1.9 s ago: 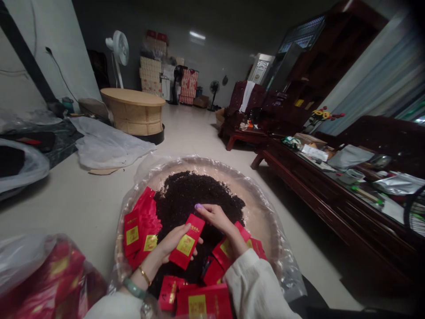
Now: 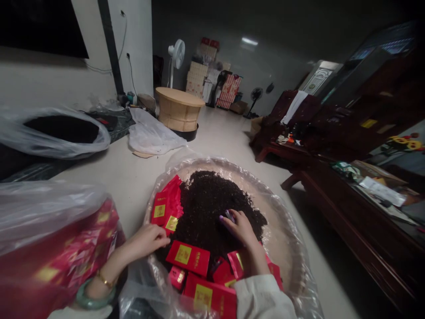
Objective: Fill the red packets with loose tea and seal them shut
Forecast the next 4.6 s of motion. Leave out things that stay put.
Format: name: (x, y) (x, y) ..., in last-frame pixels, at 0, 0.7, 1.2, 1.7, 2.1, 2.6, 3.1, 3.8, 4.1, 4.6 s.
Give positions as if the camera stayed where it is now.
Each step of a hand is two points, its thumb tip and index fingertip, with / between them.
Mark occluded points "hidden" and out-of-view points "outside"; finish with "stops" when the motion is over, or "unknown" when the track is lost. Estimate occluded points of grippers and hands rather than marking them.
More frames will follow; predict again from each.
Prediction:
purple handheld heat sealer: (227, 218) (226, 218) (225, 217) (226, 218) (231, 221) (240, 227) stops
red tea packet with gold label: (177, 277) (184, 271) (188, 260) (198, 239) (204, 228) (203, 227) (200, 230) (206, 229) (204, 227) (210, 222)
left hand: (171, 238)/(165, 249) (180, 260)/(179, 264) (183, 246)/(182, 246) (187, 231)/(184, 230) (186, 226)/(185, 225) (184, 225)/(184, 220) (186, 220)/(190, 217) (198, 227)/(201, 222) (195, 225)/(199, 219) (204, 220)/(208, 218)
right hand: (223, 217)/(226, 212) (222, 217)/(226, 212) (221, 218)/(224, 211) (223, 214)/(224, 209) (221, 224)/(216, 213) (217, 226)/(220, 229) (214, 229)/(218, 234) (230, 226)/(212, 220) (226, 214)/(204, 217) (221, 212)/(208, 216)

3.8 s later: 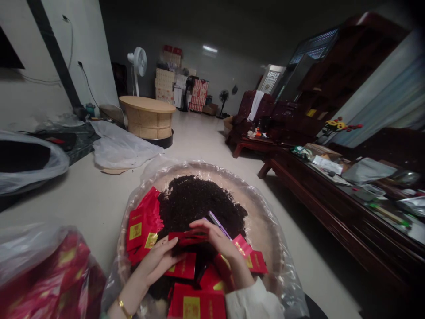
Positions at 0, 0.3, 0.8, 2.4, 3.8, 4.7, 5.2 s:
red tea packet with gold label: (187, 238) (186, 236) (192, 230) (200, 232) (194, 233) (191, 235) (189, 234)
left hand: (179, 239)/(181, 233) (175, 237)/(180, 230) (184, 230)/(187, 226) (189, 218)/(193, 221) (197, 222)/(203, 226) (193, 221)/(201, 226) (190, 217)/(196, 223)
right hand: (207, 230)/(191, 228) (204, 218)/(183, 227) (200, 217)/(188, 224) (207, 217)/(205, 213) (203, 216)/(206, 223) (198, 208)/(198, 218) (192, 207)/(192, 217)

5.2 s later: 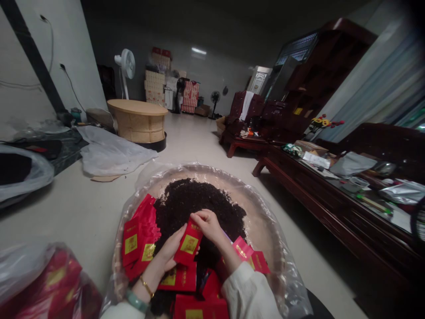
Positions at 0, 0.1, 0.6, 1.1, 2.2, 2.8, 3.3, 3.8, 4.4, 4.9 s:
red tea packet with gold label: (189, 242) (188, 237) (186, 235) (188, 236) (188, 235) (188, 235) (186, 234) stops
left hand: (189, 223)/(196, 229) (188, 222)/(193, 224) (186, 221)/(191, 220) (187, 227)/(193, 229) (187, 223)/(185, 227) (186, 223)/(185, 228) (184, 221)/(182, 226) (182, 220)/(181, 224) (184, 222)/(183, 226) (181, 221)/(180, 227)
right hand: (191, 213)/(192, 224) (200, 206)/(194, 210) unknown

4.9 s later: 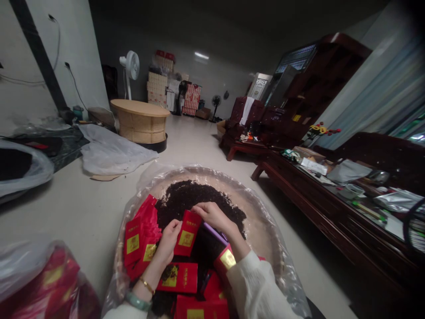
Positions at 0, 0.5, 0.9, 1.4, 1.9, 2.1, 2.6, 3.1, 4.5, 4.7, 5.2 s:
purple handheld heat sealer: (216, 234) (216, 234) (216, 234) (216, 234) (216, 234) (216, 234) (216, 234) (216, 234) (214, 223) (216, 215) (199, 226)
red tea packet with gold label: (187, 234) (187, 237) (187, 233) (187, 232) (187, 232) (188, 232) (188, 234) (188, 235) (188, 240) (189, 240) (190, 243)
left hand: (184, 222)/(182, 228) (185, 222)/(185, 228) (182, 220)/(182, 227) (181, 219)/(180, 226) (181, 219)/(180, 226) (182, 219)/(181, 227) (184, 219)/(183, 227) (184, 220)/(184, 227) (196, 233)/(195, 231) (198, 234)/(197, 231) (201, 240)/(199, 237)
right hand: (193, 209)/(190, 216) (192, 216)/(190, 219) (189, 215)/(188, 219) (194, 214)/(189, 209) (187, 234)/(184, 230) (198, 210)/(196, 206) (192, 209)/(186, 207) (187, 212)/(189, 215) (208, 231)/(209, 218) (209, 219)/(207, 210) (193, 226)/(192, 215)

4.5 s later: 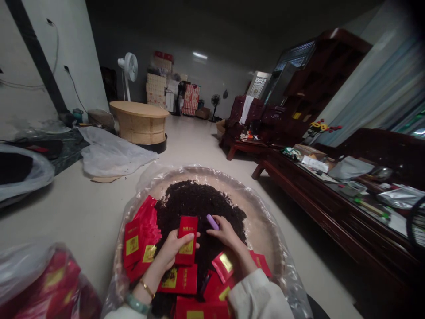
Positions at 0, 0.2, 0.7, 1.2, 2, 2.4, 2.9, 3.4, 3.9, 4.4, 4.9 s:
purple handheld heat sealer: (213, 222) (214, 215) (197, 226) (199, 231) (195, 221) (195, 220) (207, 216) (215, 228) stops
red tea packet with gold label: (177, 279) (177, 279) (177, 279) (177, 279) (177, 279) (177, 279) (177, 279) (177, 279) (189, 288) (198, 294) (199, 275)
red tea packet with gold label: (187, 240) (188, 240) (189, 243) (187, 248) (189, 252) (187, 250) (187, 252) (176, 281) (167, 281) (170, 295) (180, 293)
left hand: (195, 233)/(194, 231) (197, 235)/(196, 231) (200, 240)/(199, 237) (200, 241)/(199, 239) (192, 226)/(201, 236) (189, 224)/(203, 242) (191, 226)/(202, 250) (195, 256)/(201, 258) (168, 262)/(162, 274) (181, 268)/(183, 269) (178, 275)/(180, 281)
right hand: (208, 231)/(209, 218) (208, 219)/(207, 209) (192, 226)/(191, 215) (196, 248)/(192, 224) (190, 226)/(190, 228) (189, 224)/(190, 227) (201, 220)/(201, 218) (188, 262)/(182, 249) (184, 275)/(181, 276) (187, 260)/(185, 257) (193, 253)/(192, 254)

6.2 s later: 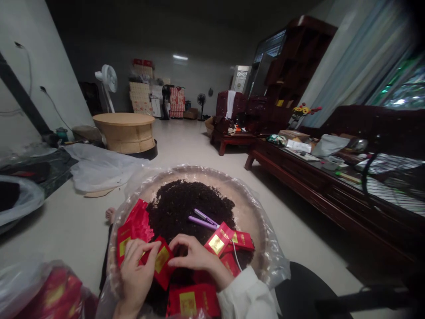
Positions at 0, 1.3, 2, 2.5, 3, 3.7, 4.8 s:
red tea packet with gold label: (147, 252) (176, 232) (172, 231) (177, 233) (137, 240) (143, 231) (143, 232)
red tea packet with gold label: (163, 262) (161, 242) (161, 248) (169, 254) (163, 237) (178, 220) (184, 230)
left hand: (158, 244)/(159, 250) (153, 246)/(151, 244) (143, 247)/(153, 232) (151, 246)/(158, 231) (142, 233)/(148, 228) (125, 234)/(124, 227) (171, 233)/(168, 245)
right hand: (167, 264)/(168, 255) (181, 232)/(183, 228) (180, 235)/(185, 229) (180, 242)/(175, 246) (183, 228)/(182, 228) (191, 221)/(190, 225) (193, 223)/(188, 225)

